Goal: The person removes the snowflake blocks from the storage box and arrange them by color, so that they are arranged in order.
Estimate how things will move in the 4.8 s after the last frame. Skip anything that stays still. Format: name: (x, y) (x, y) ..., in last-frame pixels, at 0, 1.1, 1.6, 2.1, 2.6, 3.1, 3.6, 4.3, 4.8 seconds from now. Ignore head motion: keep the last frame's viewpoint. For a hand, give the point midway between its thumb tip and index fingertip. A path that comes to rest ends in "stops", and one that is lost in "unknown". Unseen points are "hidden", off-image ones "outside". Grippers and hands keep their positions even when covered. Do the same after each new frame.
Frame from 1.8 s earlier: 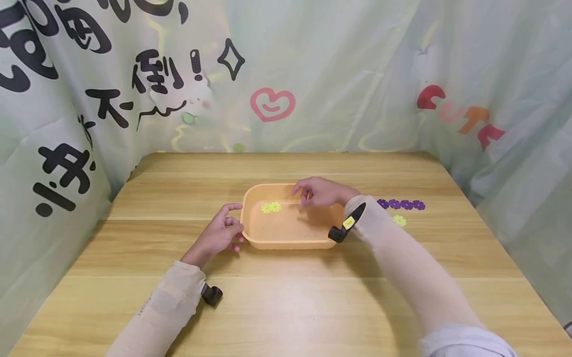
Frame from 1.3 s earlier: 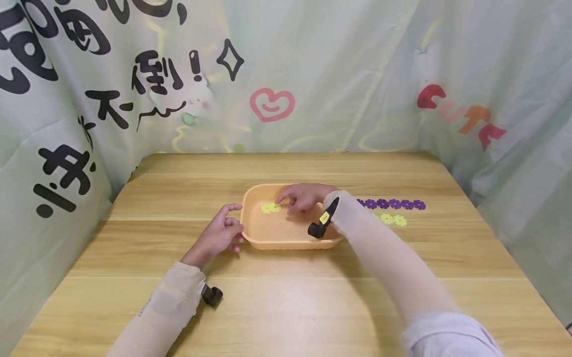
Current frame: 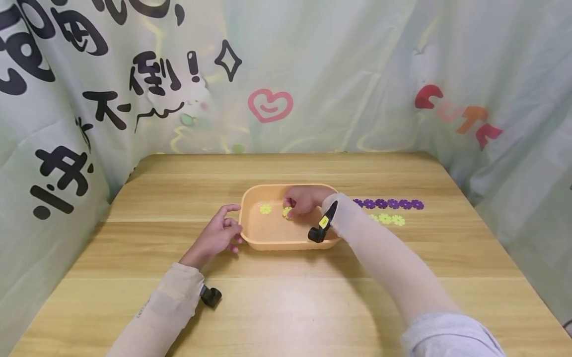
yellow snowflake block: (287, 212) (321, 192) (350, 193) (376, 199) (399, 204) (410, 212) (412, 216) stops
right hand: (295, 215) (323, 195) (353, 194) (380, 199) (404, 205) (416, 213) (417, 217) stops

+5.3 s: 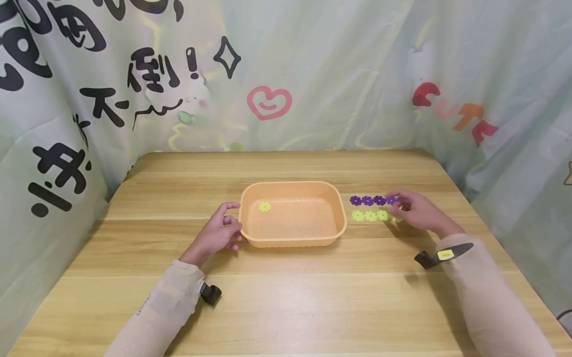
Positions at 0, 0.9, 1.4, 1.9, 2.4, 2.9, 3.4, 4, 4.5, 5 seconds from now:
yellow snowflake block: (265, 206) (265, 206) (265, 206) (265, 206) (270, 210) (274, 213) (280, 205) (302, 195) (325, 191) (352, 190)
right hand: (393, 205) (324, 195) (290, 201) (273, 207) (274, 212) (280, 216) (281, 209) (304, 197) (328, 192) (354, 193)

